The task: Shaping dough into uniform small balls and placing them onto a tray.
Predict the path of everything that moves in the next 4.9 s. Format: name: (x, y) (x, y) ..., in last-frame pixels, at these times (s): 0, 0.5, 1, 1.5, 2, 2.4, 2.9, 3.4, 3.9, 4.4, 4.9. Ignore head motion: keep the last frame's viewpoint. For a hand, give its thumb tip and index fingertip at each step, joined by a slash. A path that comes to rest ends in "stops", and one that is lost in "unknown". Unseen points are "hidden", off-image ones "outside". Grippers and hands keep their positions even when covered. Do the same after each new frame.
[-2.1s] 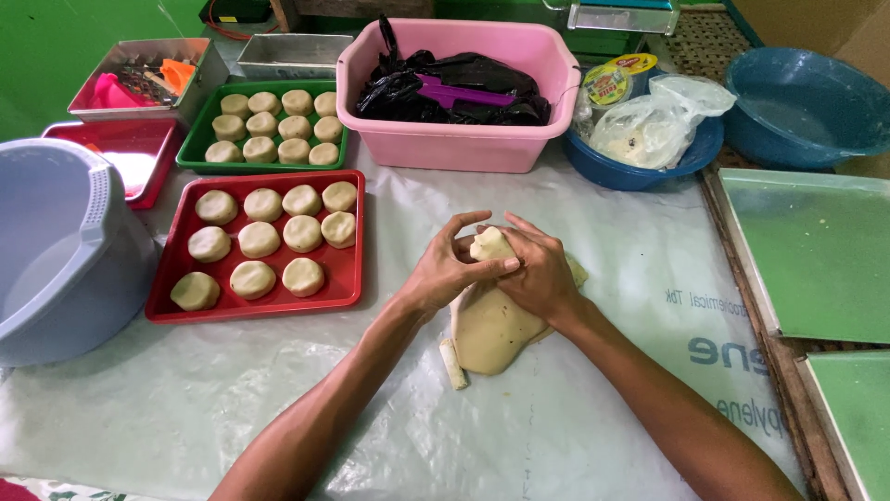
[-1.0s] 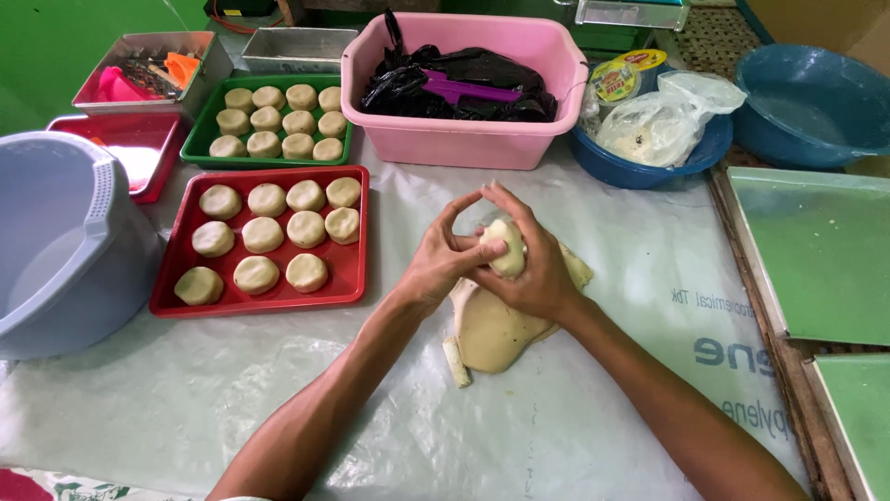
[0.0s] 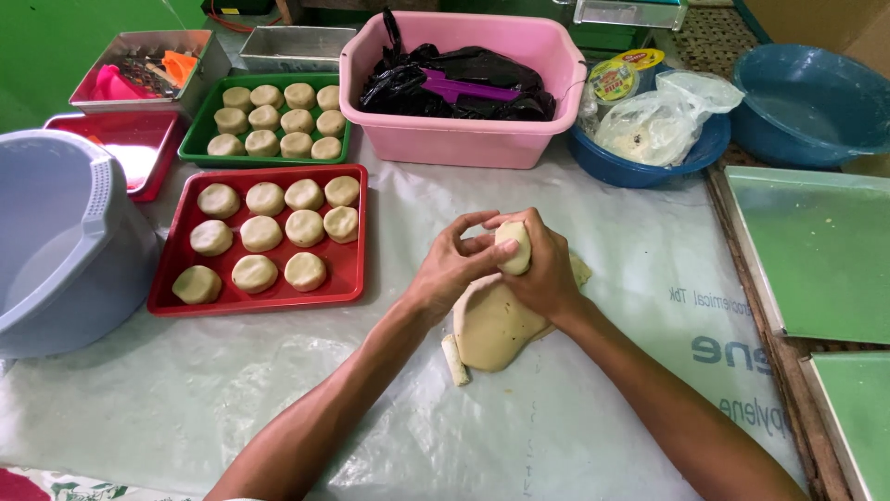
small round dough ball: (512, 248) (505, 246) (506, 244) (494, 243) (499, 253) (501, 258) (507, 248) (503, 249) (505, 250) (505, 253) (514, 258)
left hand: (517, 247)/(496, 215) (505, 243)/(469, 195) (512, 252)/(473, 203) (506, 245)/(458, 196) (494, 232)/(455, 200) (507, 241)/(467, 200) (523, 268)/(484, 209) (523, 273)/(480, 197) (502, 237)/(479, 197) (488, 219)/(462, 219) (498, 222)/(481, 238)
right hand: (493, 249)/(501, 232) (473, 262)/(474, 210) (481, 240)/(472, 240) (474, 265)/(482, 194) (463, 266)/(472, 214) (465, 272)/(466, 218) (483, 244)/(478, 233) (476, 253)/(471, 234) (471, 273)/(473, 208) (473, 263)/(489, 250) (486, 258)/(493, 256)

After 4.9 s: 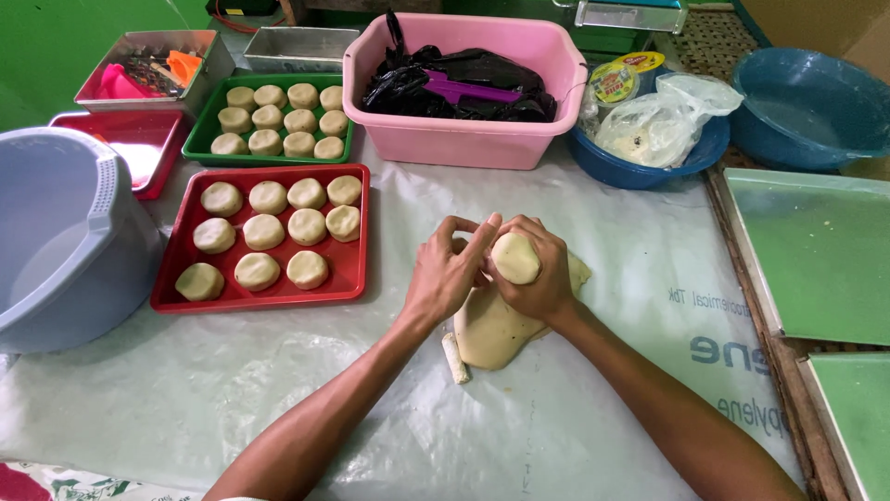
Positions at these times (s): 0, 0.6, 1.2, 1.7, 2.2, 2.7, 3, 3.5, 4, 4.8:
small round dough ball: (515, 257) (496, 246) (490, 245) (492, 253) (497, 250) (499, 237) (520, 243) (491, 227) stops
left hand: (499, 222)/(482, 238) (520, 262)/(488, 209) (496, 236)/(466, 203) (488, 229)/(474, 213) (512, 258)/(485, 213) (479, 229)/(488, 210) (507, 238)/(513, 227) (466, 208)/(484, 229) (457, 202)/(483, 223) (505, 244)/(496, 227)
right hand: (486, 258)/(494, 256) (472, 268)/(484, 226) (469, 266)/(468, 204) (466, 266)/(474, 220) (469, 261)/(480, 224) (509, 230)/(504, 174) (551, 209)/(510, 174) (474, 262)/(485, 198) (479, 249)/(496, 199) (479, 258)/(481, 197)

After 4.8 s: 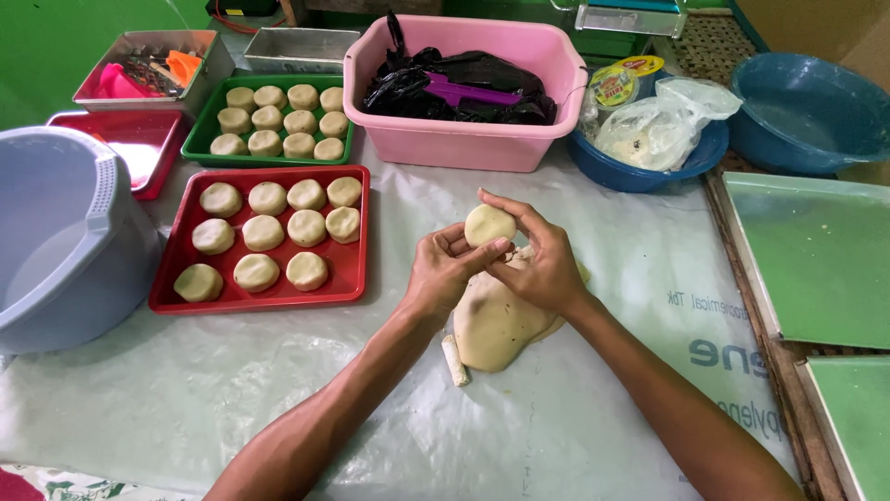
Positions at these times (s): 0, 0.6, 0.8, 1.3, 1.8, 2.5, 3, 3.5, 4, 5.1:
small round dough ball: (489, 227) (484, 244) (479, 238) (338, 249) (306, 275) (310, 284) (313, 286) (321, 287) (330, 288) (330, 288)
large lump of dough: (503, 313) (503, 313) (503, 313) (503, 313) (503, 313) (503, 313) (503, 313) (497, 308) (508, 311) (526, 320)
left hand: (506, 245)/(496, 227) (499, 237)/(487, 238) (492, 236)/(484, 230) (311, 279)/(297, 263) (296, 304)/(293, 276) (293, 299)/(294, 287) (304, 291)/(304, 298) (363, 304)/(375, 269) (348, 309)/(370, 294) (512, 367)/(479, 317)
right hand: (479, 259)/(482, 197) (465, 262)/(475, 215) (471, 258)/(476, 212) (347, 276)/(326, 227) (315, 293)/(303, 266) (335, 283)/(339, 275) (344, 282)/(338, 271) (483, 254)/(480, 238) (457, 276)/(460, 258) (506, 260)/(519, 276)

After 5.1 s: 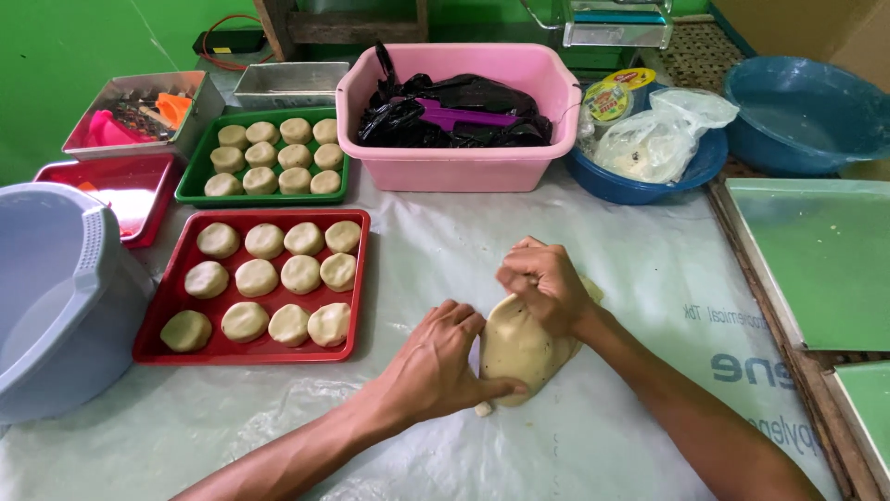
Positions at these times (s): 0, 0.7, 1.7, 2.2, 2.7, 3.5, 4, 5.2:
large lump of dough: (530, 338) (532, 320) (546, 306) (536, 313) (528, 311) (528, 304) (520, 303) (547, 300)
left hand: (519, 389)/(481, 338) (571, 391)/(569, 354) (580, 255)/(557, 233) (513, 212)/(508, 214) (490, 253)/(483, 267) (505, 263)/(501, 259) (478, 227)/(479, 233) (558, 314)/(545, 304)
right hand: (505, 279)/(520, 294) (508, 245)/(500, 274) (545, 198)/(541, 192) (513, 255)/(535, 200) (503, 270)/(499, 260) (492, 303)/(483, 250) (486, 269)/(517, 275) (570, 190)/(563, 214)

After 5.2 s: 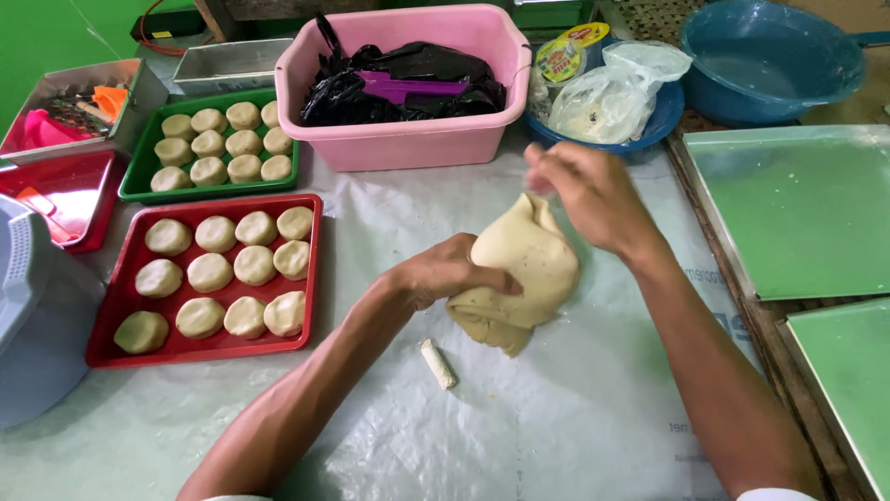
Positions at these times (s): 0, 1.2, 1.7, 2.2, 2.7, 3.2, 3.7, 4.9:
large lump of dough: (516, 276) (506, 298) (502, 313) (510, 320) (515, 317) (511, 327) (516, 327) (329, 299)
left hand: (525, 290)/(515, 280) (493, 318)/(503, 245) (515, 361)/(497, 296) (542, 369)/(494, 255) (513, 236)/(492, 276) (522, 255)/(489, 277) (526, 264)/(494, 272) (333, 296)/(332, 249)
right hand: (530, 158)/(527, 184) (455, 268)/(485, 216) (457, 289)/(469, 230) (468, 286)/(472, 244) (516, 239)/(522, 280) (506, 246)/(518, 283) (511, 247)/(524, 281) (436, 272)/(414, 200)

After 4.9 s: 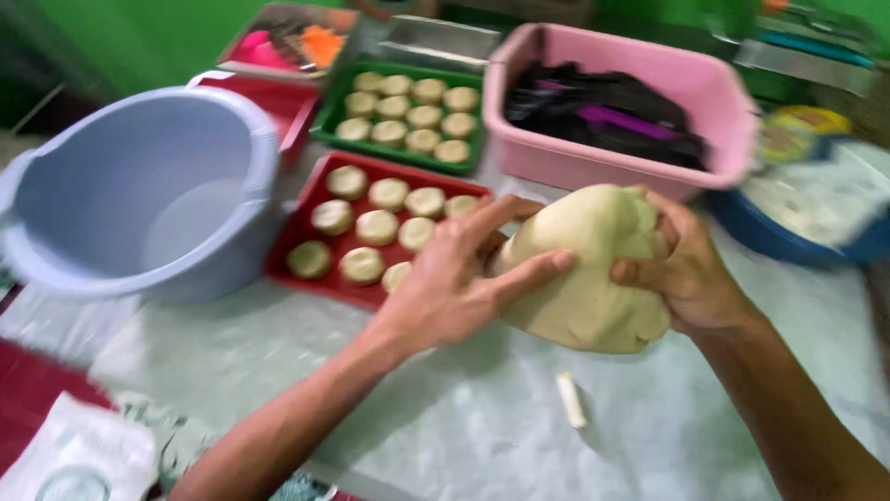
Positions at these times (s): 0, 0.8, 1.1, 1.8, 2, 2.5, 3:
large lump of dough: (587, 269) (134, 165) (156, 172) (180, 129) stops
left hand: (561, 268)/(548, 226) (235, 229)/(222, 206) (230, 228)/(218, 210) (426, 251)/(423, 230) (510, 289)/(513, 262) (475, 280)/(495, 253) (475, 276)/(493, 255)
right hand: (614, 276)/(600, 205) (161, 184)/(150, 148) (176, 145)/(161, 124) (459, 116)/(452, 112) (501, 183)/(498, 174) (452, 188)/(446, 184) (451, 195)/(458, 182)

